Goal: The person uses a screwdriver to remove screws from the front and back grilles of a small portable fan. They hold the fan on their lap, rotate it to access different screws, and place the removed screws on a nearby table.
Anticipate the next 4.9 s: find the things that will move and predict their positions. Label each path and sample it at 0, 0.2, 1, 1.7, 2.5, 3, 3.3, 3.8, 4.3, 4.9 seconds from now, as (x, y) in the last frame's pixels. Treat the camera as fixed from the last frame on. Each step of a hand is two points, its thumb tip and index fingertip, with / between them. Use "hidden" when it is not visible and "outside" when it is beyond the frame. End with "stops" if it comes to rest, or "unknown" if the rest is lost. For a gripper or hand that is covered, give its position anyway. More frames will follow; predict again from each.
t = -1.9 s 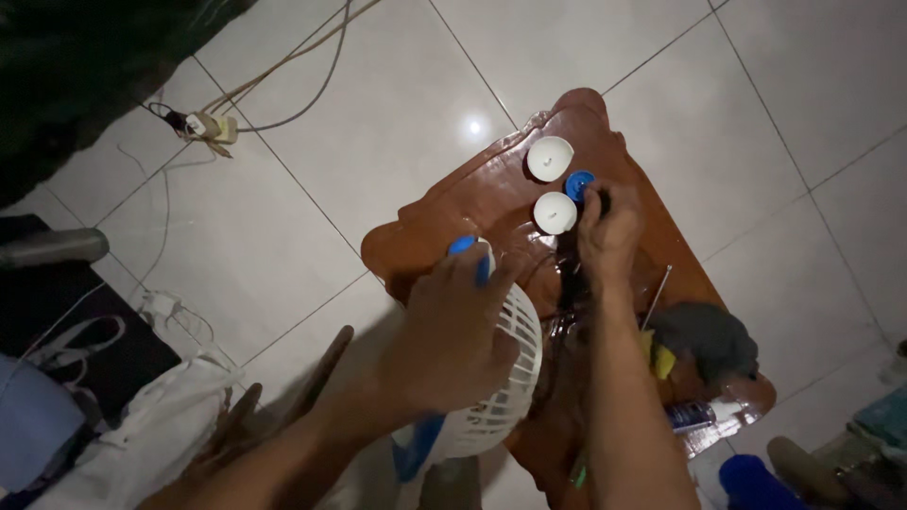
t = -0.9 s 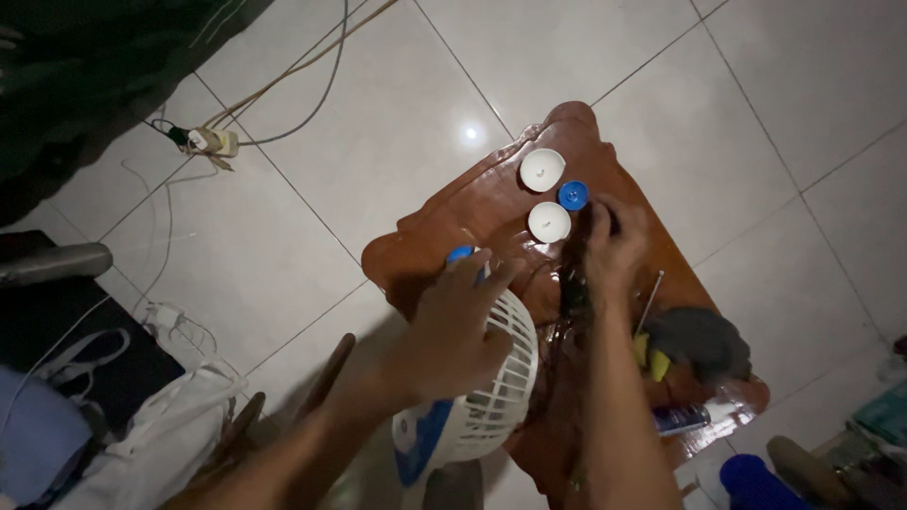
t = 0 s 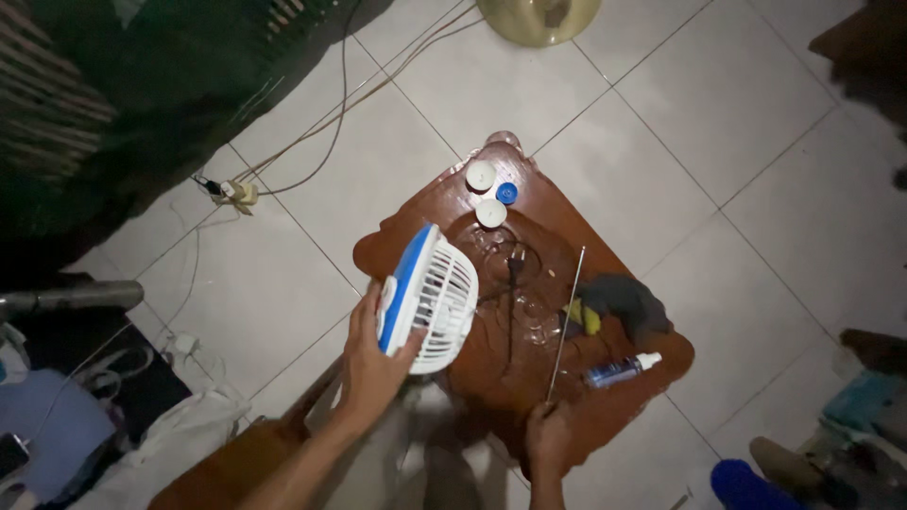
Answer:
small white and blue fan: (429, 300) (431, 314) (547, 427) (589, 464) outside outside outside outside outside outside
long green-handled screwdriver: (561, 347) (574, 356) (860, 425) outside outside outside outside outside outside outside
left hand: (420, 335)/(379, 285) (412, 332)/(387, 291) (433, 433)/(461, 337) (446, 468)/(477, 398) outside/(465, 497) (385, 456)/(517, 467) outside/(611, 498) outside outside outside
right hand: (540, 404)/(554, 405) (549, 410)/(562, 406) (733, 454)/(712, 416) outside outside outside outside outside outside outside

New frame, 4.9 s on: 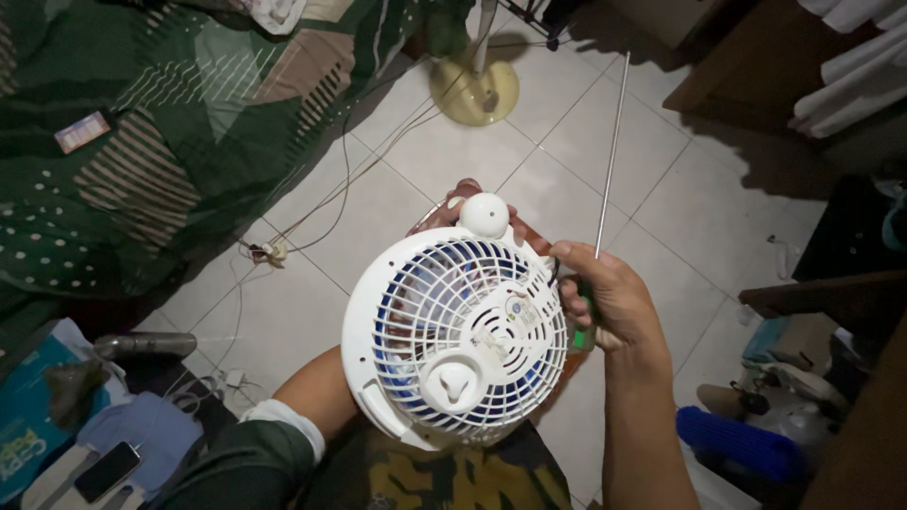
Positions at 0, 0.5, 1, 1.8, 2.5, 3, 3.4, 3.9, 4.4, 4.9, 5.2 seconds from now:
small white and blue fan: (453, 336) (456, 336) (462, 331) (465, 340) (458, 331) (456, 329) (460, 335) (460, 334) (459, 330) (466, 343) (471, 351)
long green-handled screwdriver: (604, 210) (608, 212) (622, 302) (472, 261) (502, 304) (543, 199) (514, 224) (523, 213) (522, 214) (543, 220) (576, 210)
small whitish sticker: (516, 309) (521, 309) hidden hidden (538, 347) (540, 343) (543, 349) (543, 345) (539, 335) hidden hidden
left hand: (435, 224)/(509, 222) (434, 225)/(503, 220) (433, 222)/(499, 214) (440, 224)/(501, 217) (454, 225)/(509, 220) (465, 230)/(516, 224) (469, 224)/(518, 218) (471, 226)/(515, 221) (477, 228)/(519, 224) (499, 214)/(535, 215) (522, 246)/(545, 238)
right hand: (563, 247)/(550, 256) (568, 249)/(559, 259) (544, 362)/(541, 346) (494, 389)/(507, 352) (499, 403)/(506, 382) (552, 345)/(560, 326) (558, 349)/(565, 330) (557, 362)/(556, 355) (549, 344)/(556, 319) (557, 339)/(562, 337) (566, 344)/(567, 350)

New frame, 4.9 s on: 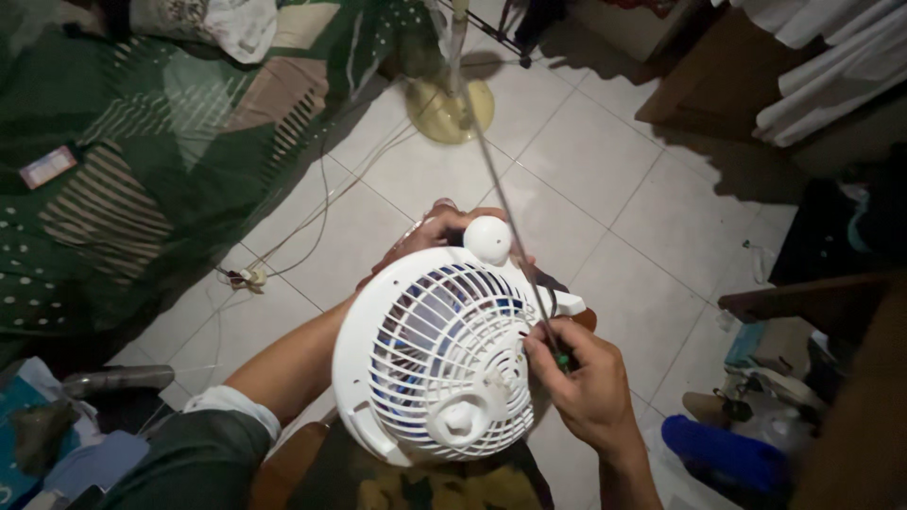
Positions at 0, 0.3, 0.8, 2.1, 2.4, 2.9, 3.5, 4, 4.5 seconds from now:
small white and blue fan: (441, 353) (449, 361) (443, 345) (445, 337) (444, 336) (449, 336) (447, 336) (431, 337) (437, 349)
long green-handled screwdriver: (510, 229) (542, 218) (534, 218) (565, 224) (561, 234) (634, 256) (616, 245) (630, 304) (599, 336)
small whitish sticker: hidden hidden hidden (539, 349) (530, 367) (543, 357) (521, 358) (557, 365) (549, 368)
left hand: (466, 225)/(501, 225) (493, 255)/(515, 246) (510, 253)/(515, 249) (518, 249)/(520, 245) (519, 248)/(520, 245) (517, 246)/(516, 241) (513, 245)/(513, 239) (476, 241)/(483, 234) (448, 251)/(453, 245)
right hand: (529, 343)/(534, 341) (539, 348)/(541, 354) (531, 367)/(539, 359) (534, 355)/(539, 353) (527, 378)/(532, 375) (540, 376)/(558, 354) (521, 370)/(533, 354) (565, 373)/(562, 365) (561, 376)/(558, 372)

